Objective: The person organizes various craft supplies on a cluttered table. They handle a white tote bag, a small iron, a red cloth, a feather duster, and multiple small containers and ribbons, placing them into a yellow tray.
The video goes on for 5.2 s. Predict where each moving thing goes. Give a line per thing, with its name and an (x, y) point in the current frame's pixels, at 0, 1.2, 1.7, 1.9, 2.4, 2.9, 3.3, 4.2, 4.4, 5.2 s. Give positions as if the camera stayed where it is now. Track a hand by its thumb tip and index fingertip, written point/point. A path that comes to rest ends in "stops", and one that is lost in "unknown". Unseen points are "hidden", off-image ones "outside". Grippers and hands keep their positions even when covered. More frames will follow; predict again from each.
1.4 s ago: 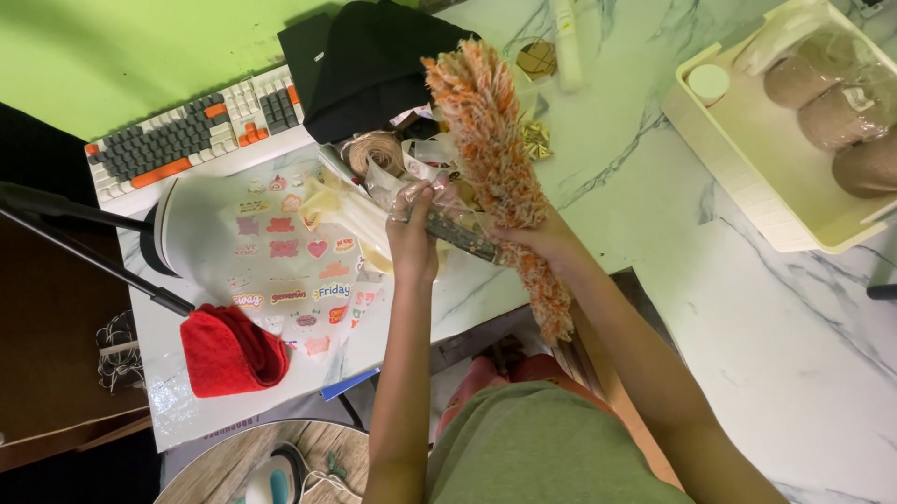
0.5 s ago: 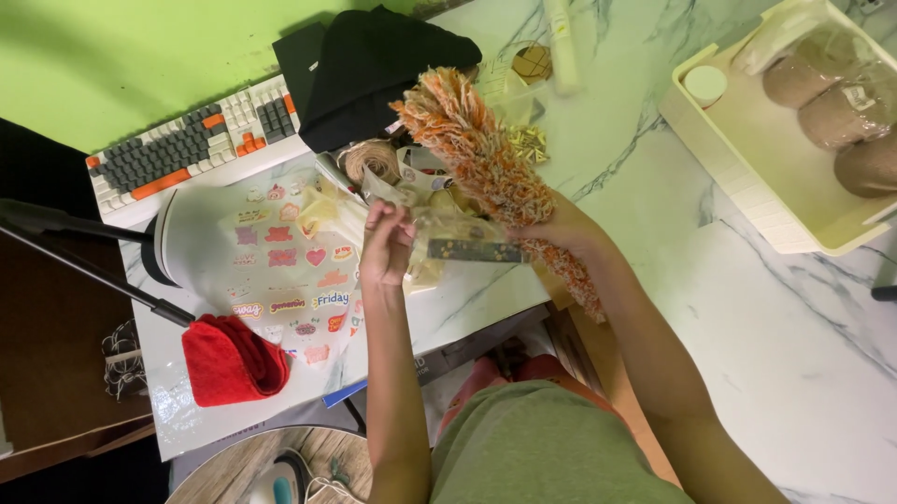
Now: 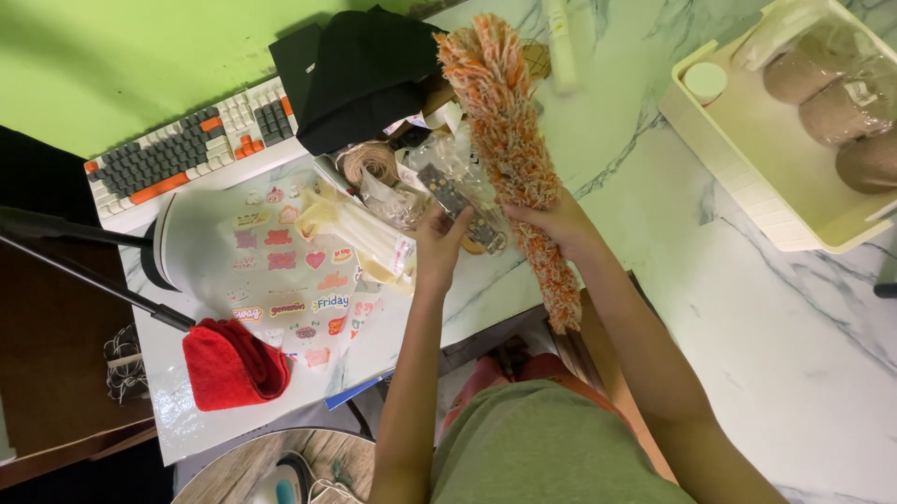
orange fluffy duster: (516, 161) (530, 171) (527, 176) (533, 172) (538, 173) (543, 166) (530, 167) (476, 163) (477, 224) (562, 188)
dark patterned strip in clear wrapper: (460, 207) (453, 203) (455, 199) (455, 196) (463, 183) (458, 168) (464, 176) (434, 191) (482, 164) (653, 202)
left hand: (470, 211)/(468, 203) (428, 197)/(441, 194) (456, 209)/(451, 207) (462, 214)/(454, 207) (476, 225)/(469, 208) (478, 231)/(471, 223) (466, 226)/(460, 223) (430, 216)/(434, 196) (439, 216)/(461, 210) (621, 195)/(629, 183)
right hand: (508, 214)/(511, 183) (515, 226)/(520, 191) (509, 227)/(511, 197) (515, 221)/(514, 201) (512, 217)/(513, 196) (517, 213)/(520, 190) (510, 226)/(516, 189) (543, 217)/(532, 177) (518, 251)/(498, 222) (719, 174)/(692, 167)

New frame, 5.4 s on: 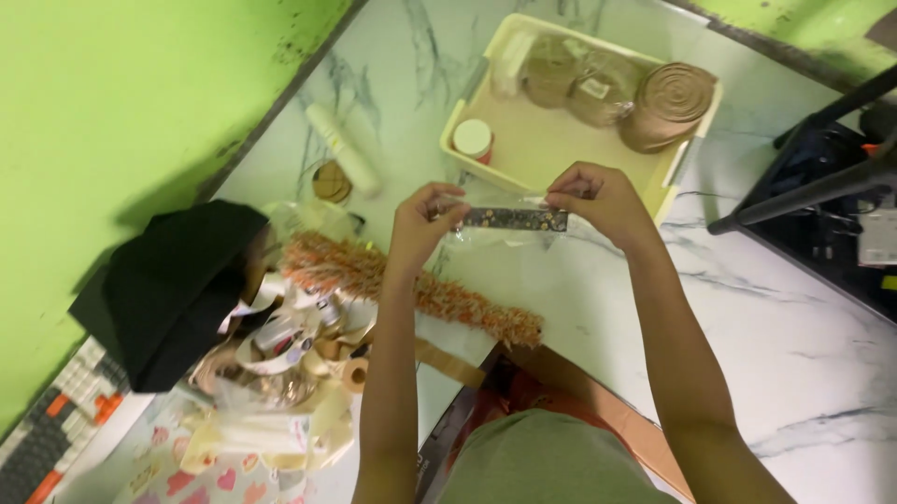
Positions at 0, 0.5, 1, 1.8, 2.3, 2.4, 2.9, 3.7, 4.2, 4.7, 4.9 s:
orange fluffy duster: (418, 291) (418, 291) (418, 291) (418, 291) (418, 291) (418, 291) (418, 291) (391, 276) (373, 269) (323, 337) (341, 261)
dark patterned strip in clear wrapper: (513, 218) (570, 140) (585, 151) (583, 148) (587, 186) (585, 184) (586, 184) (573, 196) stops
left hand: (466, 209)/(464, 196) (530, 110)/(522, 101) (555, 136)/(560, 100) (556, 147)/(557, 114) (568, 170)/(566, 163) (574, 173)/(561, 178) (587, 171)/(557, 186) (325, 301)/(323, 293) (277, 339)/(266, 307) (252, 328)/(254, 307) (266, 322)/(260, 303)
right hand: (549, 201)/(550, 195) (617, 165)/(623, 141) (616, 152)/(635, 110) (607, 181)/(599, 123) (603, 195)/(586, 159) (606, 200)/(587, 161) (615, 192)/(611, 185) (413, 299)/(387, 258) (411, 294)/(380, 250) (386, 325)/(354, 311) (398, 293)/(365, 263)

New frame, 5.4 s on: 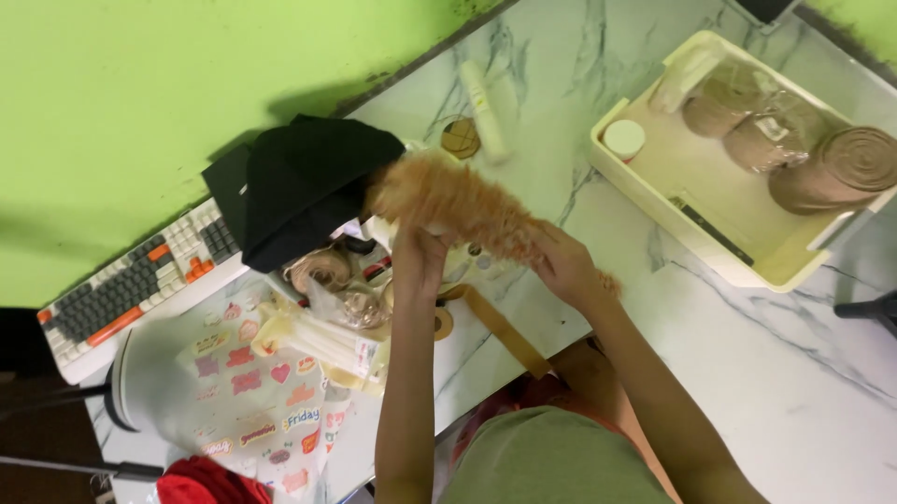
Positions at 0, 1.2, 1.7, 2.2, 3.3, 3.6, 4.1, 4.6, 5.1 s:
orange fluffy duster: (485, 221) (584, 220) (584, 220) (584, 220) (444, 203) (443, 200) (446, 212) (481, 208) (539, 239)
small white-capped bottle: (436, 230) (646, 110) (648, 116) (632, 102) stops
B-7000 glue tube: (420, 221) (420, 221) (420, 221) (420, 221) hidden hidden hidden (425, 196) (526, 184)
left hand: (405, 212)/(420, 197) (614, 194)/(608, 155) (584, 190)/(583, 161) (464, 185)/(463, 177) (382, 190)/(401, 172) (392, 192)/(409, 175) (403, 182)/(417, 167) (393, 173)/(409, 155) (505, 168)/(506, 155)
right hand: (538, 257)/(523, 223) (644, 111)/(650, 100) (652, 113)/(658, 103) (540, 192)/(542, 165) (478, 244)/(463, 209) (477, 248)/(457, 210) (473, 236)/(448, 195) (498, 231)/(490, 189) (545, 220)/(543, 169)

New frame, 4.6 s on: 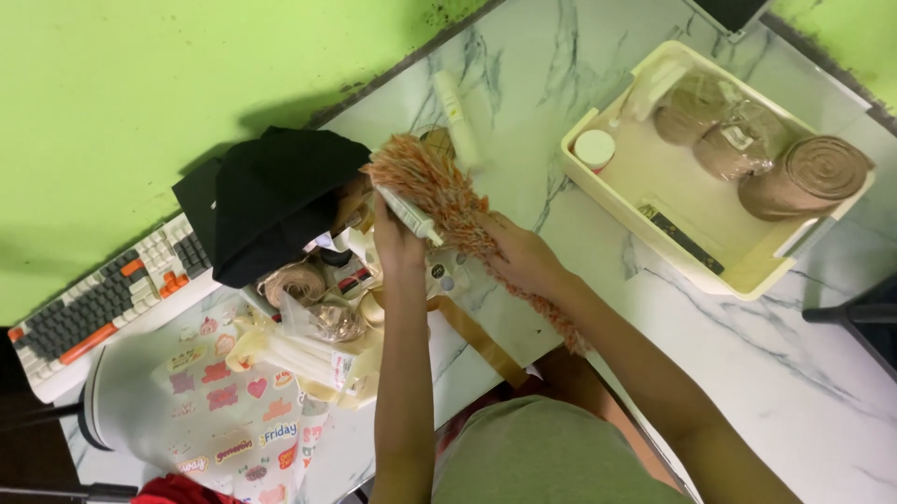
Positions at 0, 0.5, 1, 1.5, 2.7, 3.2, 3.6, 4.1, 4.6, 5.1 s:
orange fluffy duster: (467, 227) (526, 258) (538, 255) (538, 255) (502, 203) (494, 210) (428, 258) (447, 213) (449, 220) (430, 228)
B-7000 glue tube: (409, 214) (514, 202) (671, 199) (691, 233) stops
clear zip bag of gold pieces: hidden (437, 231) (437, 231) (437, 231) (442, 211) (426, 209) (411, 194) (413, 233) (419, 227) (419, 249)
left hand: (376, 190)/(392, 172) (491, 186)/(492, 171) (559, 188)/(567, 177) (561, 195)/(572, 188) (454, 223)/(415, 209) (433, 211)/(398, 198) (396, 219)/(388, 203) (394, 228)/(390, 204) (380, 223)/(390, 205) (392, 239)/(398, 213)
right hand: (484, 251)/(475, 208) (531, 241)/(529, 189) (686, 218)/(690, 202) (711, 253)/(711, 240) (522, 254)/(527, 198) (515, 260)/(524, 208) (487, 282)/(473, 248) (486, 267)/(473, 227) (480, 261)/(471, 217) (478, 261)/(465, 222)

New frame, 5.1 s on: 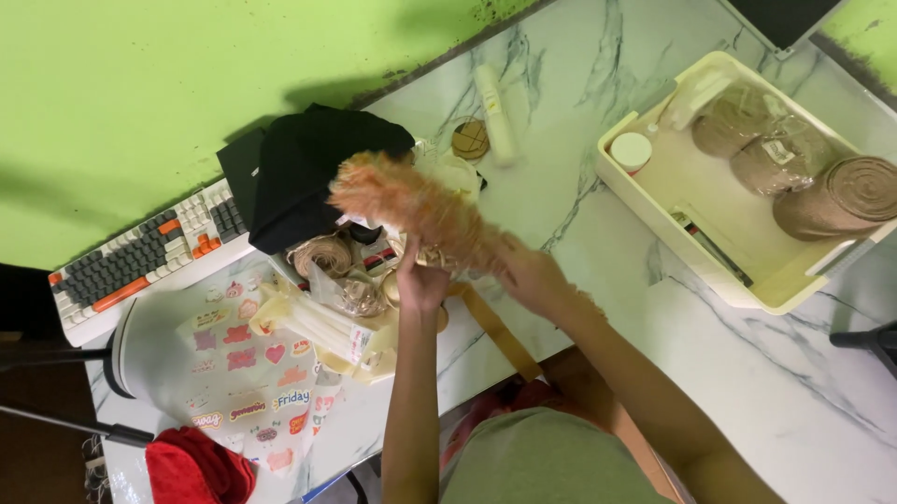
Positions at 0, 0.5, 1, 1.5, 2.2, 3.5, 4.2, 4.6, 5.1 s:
orange fluffy duster: (451, 228) (509, 202) (518, 211) stops
clear zip bag of gold pieces: (437, 249) (444, 241) (475, 227) (504, 248) (505, 272) (541, 245) (532, 237) (527, 258) (541, 249)
left hand: (412, 236)/(421, 211) (421, 255)/(425, 215) (460, 248)/(450, 222) (482, 246)/(484, 241) (483, 254)/(483, 248) (510, 237)/(518, 243) (497, 234)/(496, 215) (487, 229)/(483, 223) (517, 246)/(507, 223)
right hand: (495, 266)/(486, 226) (525, 245)/(524, 198) (504, 214)/(500, 209) (529, 243)/(543, 239) (526, 272)/(528, 260) (569, 258)/(571, 251) (565, 260)/(571, 251) (560, 264)/(567, 262) (565, 251)/(565, 248)

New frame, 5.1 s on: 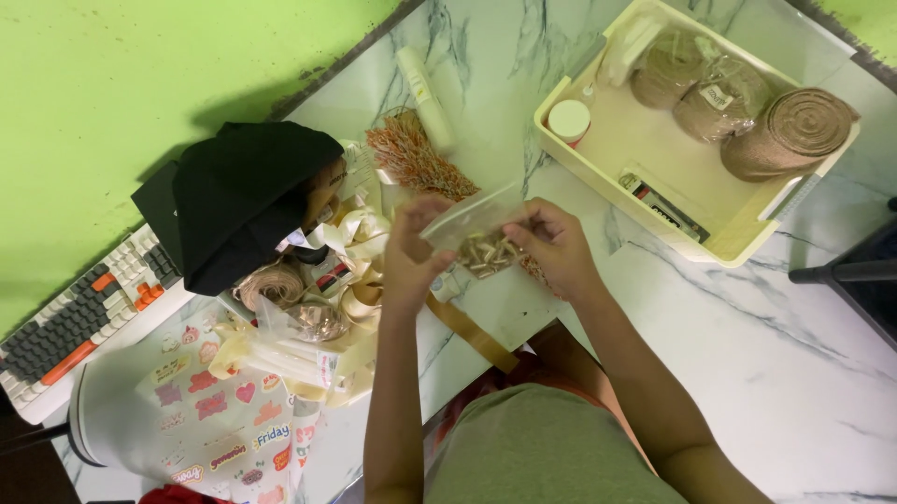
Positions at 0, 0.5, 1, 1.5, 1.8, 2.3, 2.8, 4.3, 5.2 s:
clear zip bag of gold pieces: (479, 238) (505, 236) (481, 252) (477, 261) (476, 264) (523, 220) (599, 154) (606, 142) (595, 147)
left hand: (457, 237)/(443, 213) (480, 244)/(478, 235) (458, 256)/(449, 247) (471, 289)/(462, 254) (468, 287)/(460, 257) (507, 232)/(504, 210) (575, 155)/(568, 144) (566, 154)/(568, 142) (390, 244)/(351, 224)
right hand: (508, 233)/(508, 229) (520, 246)/(517, 231) (501, 241)/(523, 233) (486, 288)/(477, 252) (488, 284)/(486, 258) (533, 238)/(539, 207) (605, 169)/(611, 152) (624, 158)/(614, 129) (482, 224)/(472, 172)

